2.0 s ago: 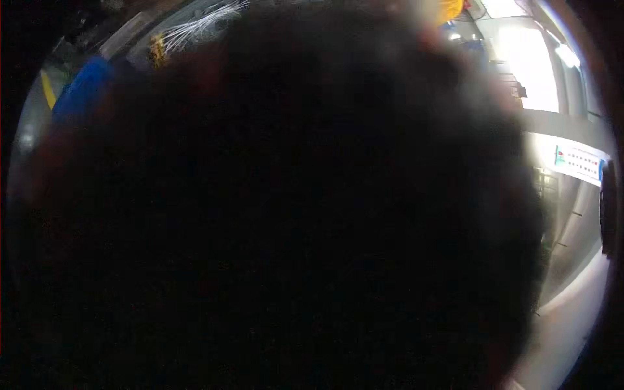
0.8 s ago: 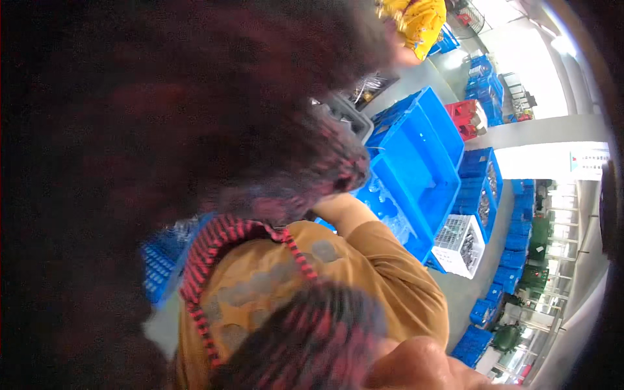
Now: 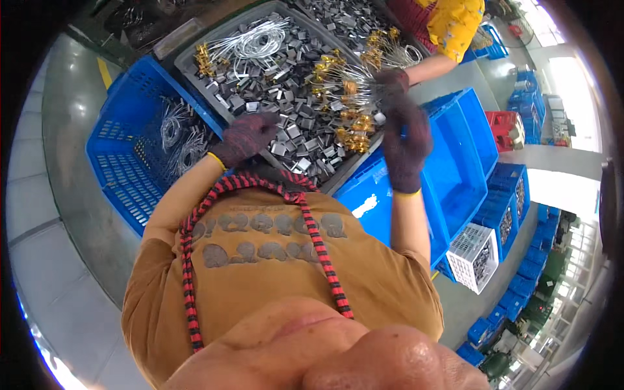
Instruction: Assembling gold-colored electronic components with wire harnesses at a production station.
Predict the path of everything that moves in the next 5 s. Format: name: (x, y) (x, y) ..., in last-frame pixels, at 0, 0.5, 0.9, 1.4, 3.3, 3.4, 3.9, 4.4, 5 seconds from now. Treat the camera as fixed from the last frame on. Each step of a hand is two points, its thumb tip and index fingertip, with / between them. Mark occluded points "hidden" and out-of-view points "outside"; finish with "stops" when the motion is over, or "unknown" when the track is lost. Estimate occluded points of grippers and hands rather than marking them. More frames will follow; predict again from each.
bundle of wire hooks with gold metal parts: (349, 99) (351, 102) (333, 87) (291, 108) (273, 128) (266, 125) (272, 136) (268, 138) (273, 136)
left hand: (275, 131)/(276, 121) (283, 140)/(283, 130) (281, 139)/(280, 129) (312, 125)/(325, 127) (247, 119)/(263, 109) (253, 125)/(265, 114) (277, 121)/(281, 101) (255, 133)/(266, 123) (244, 108)/(267, 110)
right hand: (384, 116)/(382, 98) (373, 103)/(367, 80) (361, 89)/(361, 77) (298, 141)/(311, 118) (318, 79)/(317, 64) (308, 103)/(304, 97) (287, 109)/(276, 96) (271, 109)/(265, 90) (305, 106)/(296, 89)

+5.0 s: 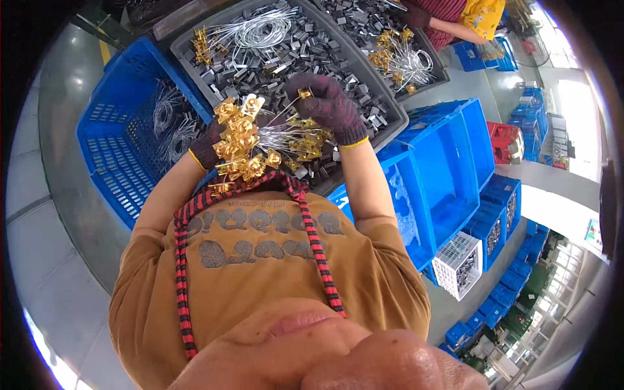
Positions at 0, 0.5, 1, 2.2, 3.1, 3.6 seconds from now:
left hand: (234, 102)/(259, 105) (242, 117)/(259, 118) (237, 111)/(254, 106) (243, 103)/(266, 108) (231, 114)/(248, 112) (239, 115)/(256, 112)
right hand: (296, 109)/(287, 90) (309, 103)/(304, 95) (314, 80)/(316, 79) (298, 109)/(300, 96) (315, 70)/(317, 57) (250, 112)/(233, 96)

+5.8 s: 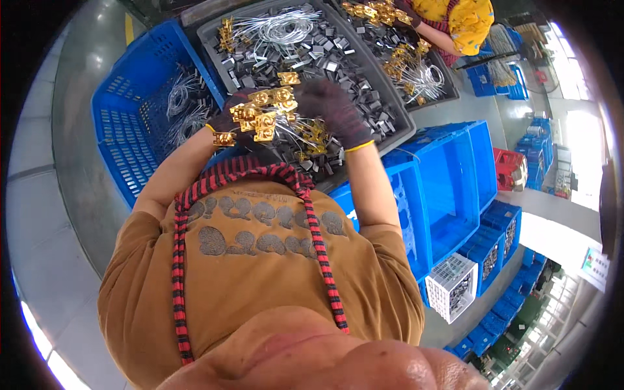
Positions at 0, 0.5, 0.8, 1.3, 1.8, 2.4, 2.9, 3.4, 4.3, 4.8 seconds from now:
bundle of wire hooks with gold metal parts: (273, 117) (270, 117) (268, 118) (261, 141) (272, 139) (277, 146) (285, 135) (285, 131) (272, 132) (262, 134)
left hand: (253, 108)/(265, 96) (261, 112)/(267, 104) (258, 111)/(266, 102) (281, 116)/(291, 96) (266, 125)/(274, 113) (271, 137)/(281, 116) (256, 117)/(260, 111) (258, 122)/(259, 116) (254, 125)/(255, 115) (250, 128)/(252, 114)
right hand: (300, 94)/(298, 85) (307, 76)/(304, 71) (284, 95)/(277, 76) (268, 123)/(257, 97) (302, 129)/(306, 113) (310, 113)/(313, 110) (318, 55)/(324, 54) (333, 79)/(331, 75) (284, 91)/(278, 73) (304, 108)/(308, 105)

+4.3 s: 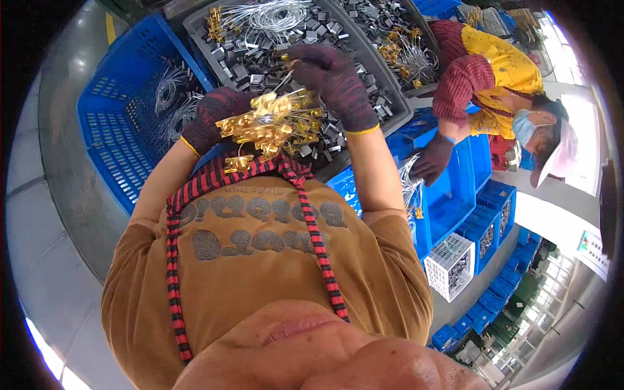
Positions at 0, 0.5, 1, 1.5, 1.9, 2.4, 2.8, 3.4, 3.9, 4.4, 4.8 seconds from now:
bundle of wire hooks with gold metal parts: (273, 121) (261, 124) (278, 118) (280, 103) (277, 100) (272, 111) (270, 112) (267, 114) (263, 115) (279, 108) (275, 105)
left hand: (252, 114)/(253, 103) (248, 117)/(250, 103) (248, 113)/(253, 101) (255, 114)/(249, 100) (253, 119)/(256, 89) (250, 123)/(258, 91) (248, 116)/(247, 97) (246, 122)/(251, 95) (245, 118)/(245, 103) (255, 123)/(259, 94) (257, 124)/(256, 93)
right hand: (288, 79)/(281, 61) (306, 96)/(310, 93) (330, 28)/(328, 23) (328, 72)/(333, 69) (361, 51)/(373, 51) (308, 108)/(304, 93) (306, 99)/(299, 80) (296, 104)/(290, 79) (268, 102)/(260, 83) (337, 69)/(338, 67) (347, 84)/(347, 85)

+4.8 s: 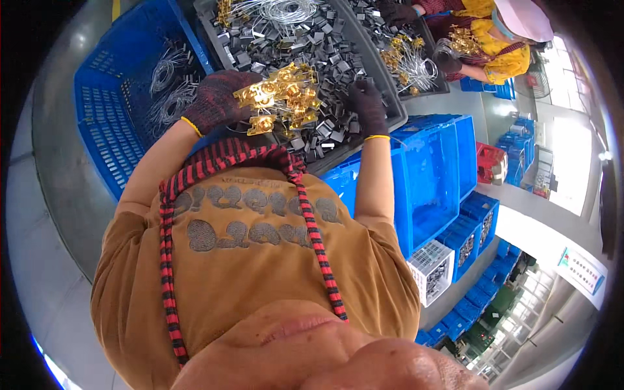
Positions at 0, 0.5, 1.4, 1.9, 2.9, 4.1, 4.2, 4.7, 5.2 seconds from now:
bundle of wire hooks with gold metal parts: (279, 96) (281, 91) (262, 96) (252, 94) (250, 98) (267, 98) (262, 97) (270, 96) (273, 101)
left hand: (258, 112)/(261, 81) (257, 104)/(259, 74) (242, 99)/(247, 85) (224, 98)/(230, 86) (223, 92)/(236, 83) (244, 103)/(246, 88) (246, 110)/(249, 88) (251, 108)/(252, 89) (249, 106)/(256, 88)
right hand: (351, 84)/(350, 85) (325, 95)/(335, 74) (284, 102)/(278, 71) (310, 101)/(310, 97) (315, 65)/(316, 59) (308, 78)/(311, 72) (301, 70)/(302, 53) (321, 66)/(311, 53) (311, 73)/(306, 60)

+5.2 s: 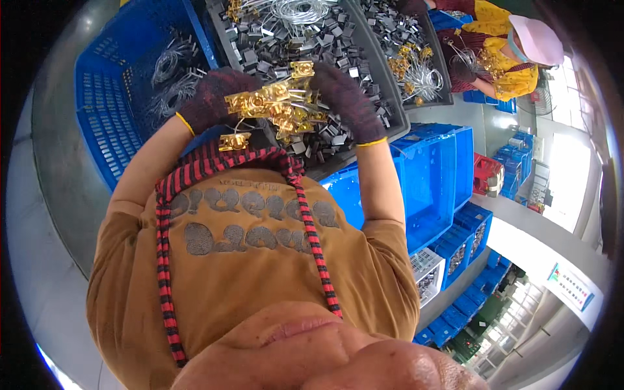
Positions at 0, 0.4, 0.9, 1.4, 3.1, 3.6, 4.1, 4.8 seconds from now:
bundle of wire hooks with gold metal parts: (275, 103) (277, 100) (274, 101) (275, 104) (284, 94) (283, 97) (277, 102) (275, 106)
left hand: (250, 107)/(258, 89) (249, 110)/(259, 84) (249, 108)/(260, 83) (251, 109)/(261, 85) (256, 102)/(265, 80) (265, 99)/(264, 87) (256, 100)/(261, 83) (255, 100)/(257, 87)
right hand: (316, 78)/(312, 64) (324, 72)/(321, 48) (318, 75)/(308, 55) (292, 82)/(285, 59) (353, 90)/(354, 81) (374, 86)/(380, 79) (300, 98)/(288, 68) (296, 98)/(287, 71)

